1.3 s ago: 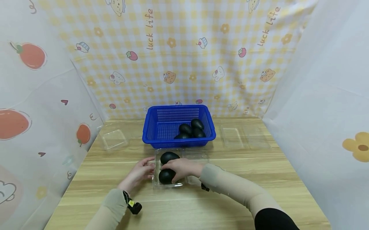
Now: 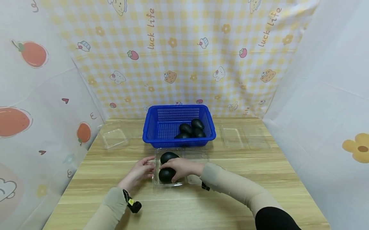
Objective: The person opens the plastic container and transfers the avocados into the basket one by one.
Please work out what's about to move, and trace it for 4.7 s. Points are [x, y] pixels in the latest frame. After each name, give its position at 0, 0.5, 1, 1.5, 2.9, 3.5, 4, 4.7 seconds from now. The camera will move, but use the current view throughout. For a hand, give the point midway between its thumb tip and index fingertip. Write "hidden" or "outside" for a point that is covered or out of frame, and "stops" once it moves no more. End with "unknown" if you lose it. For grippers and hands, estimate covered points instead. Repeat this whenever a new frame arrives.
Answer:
dark avocado: [167, 175] [168, 174] [169, 175] [170, 172] [172, 165] [172, 160] [174, 157] [172, 155]
right hand: [164, 177] [165, 176] [165, 176] [166, 174] [169, 166] [169, 162] [170, 158] [168, 157]

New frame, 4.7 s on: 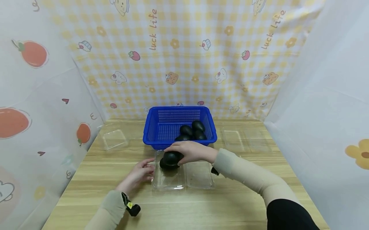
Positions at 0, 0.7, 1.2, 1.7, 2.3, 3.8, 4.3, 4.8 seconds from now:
dark avocado: [173, 158] [172, 154] [172, 148] [172, 140] [171, 133] [169, 132] [168, 134] [167, 135]
right hand: [168, 159] [168, 155] [167, 149] [167, 141] [167, 133] [165, 133] [164, 135] [164, 136]

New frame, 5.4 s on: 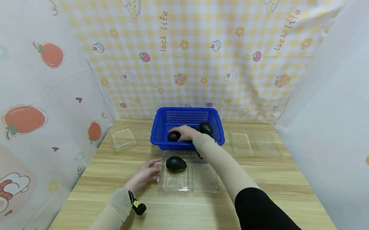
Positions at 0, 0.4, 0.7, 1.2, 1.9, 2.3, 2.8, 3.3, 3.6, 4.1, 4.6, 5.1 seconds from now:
right hand: [171, 137] [169, 139] [169, 140] [171, 140] [173, 138] [172, 137] [168, 158] [166, 169] [166, 170] stops

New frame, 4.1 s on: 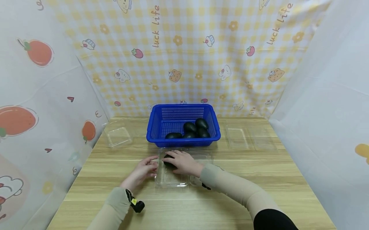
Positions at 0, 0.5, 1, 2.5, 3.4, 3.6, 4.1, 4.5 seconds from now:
dark avocado: [171, 162] [171, 163] [171, 162] [169, 159] [170, 155] [170, 154] [172, 149] [172, 144]
right hand: [165, 167] [166, 167] [166, 167] [163, 165] [165, 161] [165, 160] [166, 154] [166, 148]

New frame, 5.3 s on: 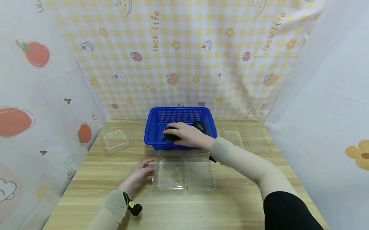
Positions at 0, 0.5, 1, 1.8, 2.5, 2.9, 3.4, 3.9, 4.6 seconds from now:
dark avocado: [172, 134] [171, 129] [170, 126] [170, 123] [169, 125] [171, 127] [172, 129] [173, 130] hidden
right hand: [167, 139] [166, 132] [163, 129] [164, 126] [163, 128] [165, 129] stops

